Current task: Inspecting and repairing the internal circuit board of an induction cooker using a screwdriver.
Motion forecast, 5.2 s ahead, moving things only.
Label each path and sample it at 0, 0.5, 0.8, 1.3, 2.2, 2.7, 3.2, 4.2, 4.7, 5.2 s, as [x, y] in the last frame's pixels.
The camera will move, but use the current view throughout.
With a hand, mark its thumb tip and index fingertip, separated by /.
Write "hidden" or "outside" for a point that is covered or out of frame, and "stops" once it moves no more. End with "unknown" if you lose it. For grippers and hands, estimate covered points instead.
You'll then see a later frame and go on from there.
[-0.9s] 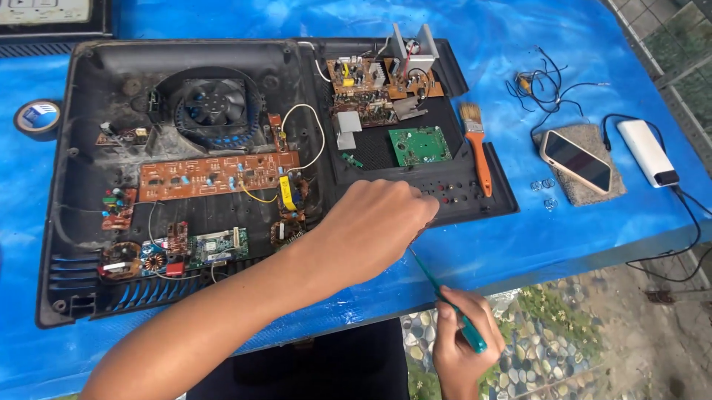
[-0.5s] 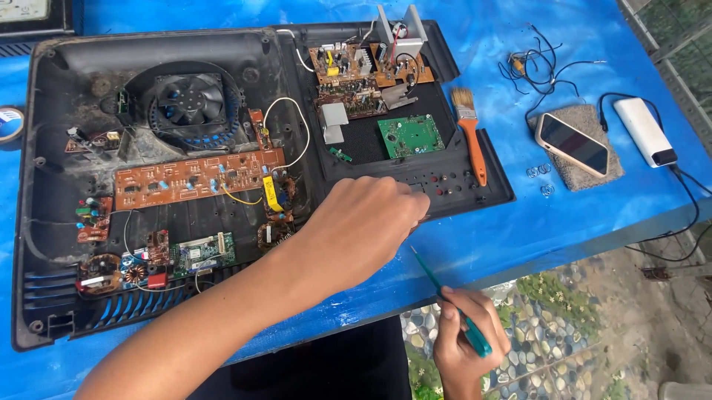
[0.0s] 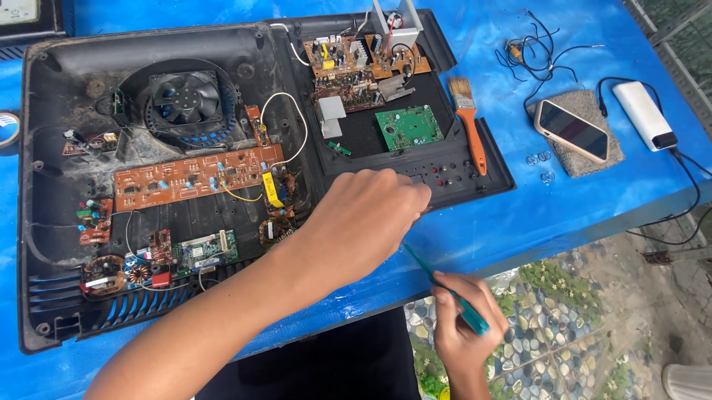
green-handled screwdriver: [451, 297] [457, 280] [461, 256] [455, 234] [459, 250] [449, 255] [494, 274] [483, 221] [482, 214] [497, 214]
left hand: [392, 206]/[389, 229] [392, 203]/[391, 225] [393, 205]/[393, 225] [389, 206]/[395, 221] [397, 210]/[399, 224] [395, 208]/[399, 219] [384, 209]/[392, 227] [389, 213]/[396, 235] [414, 217]/[405, 233] [416, 223]/[432, 224]
right hand: [445, 291]/[439, 279] [443, 275]/[440, 267] [443, 258]/[445, 246] [436, 241]/[429, 231] [440, 248]/[440, 240] [434, 254]/[435, 247] [477, 265]/[477, 252] [452, 235]/[457, 220] [451, 226]/[452, 218] [493, 201]/[498, 189]

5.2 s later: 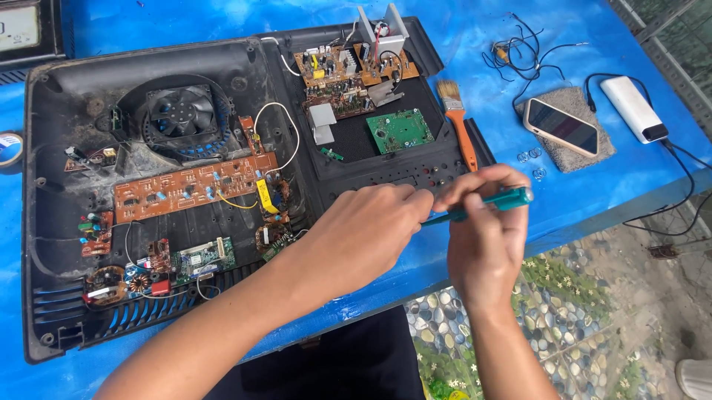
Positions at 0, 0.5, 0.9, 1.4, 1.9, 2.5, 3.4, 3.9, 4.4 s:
green-handled screwdriver: [481, 206] [492, 199] [487, 201] [480, 195] [472, 188] [493, 256] [431, 178] [396, 100] [333, 186]
small brown circuit board: hidden hidden hidden hidden hidden [445, 202] [340, 113] [298, 71] [291, 149]
left hand: [404, 219]/[420, 218] [395, 226]/[420, 222] [391, 222]/[420, 219] [388, 218]/[417, 219] [386, 220]/[414, 218] [414, 179]/[407, 182] [284, 108]/[220, 20] [253, 79]/outside [246, 145]/[218, 99]
right hand: [475, 193]/[481, 181] [540, 192]/[479, 204] [532, 194]/[469, 206] [523, 187]/[465, 205] [521, 174]/[459, 201] [454, 233]/[473, 208] [382, 148]/[405, 133] [343, 78]/[368, 82] [281, 164]/[285, 137]

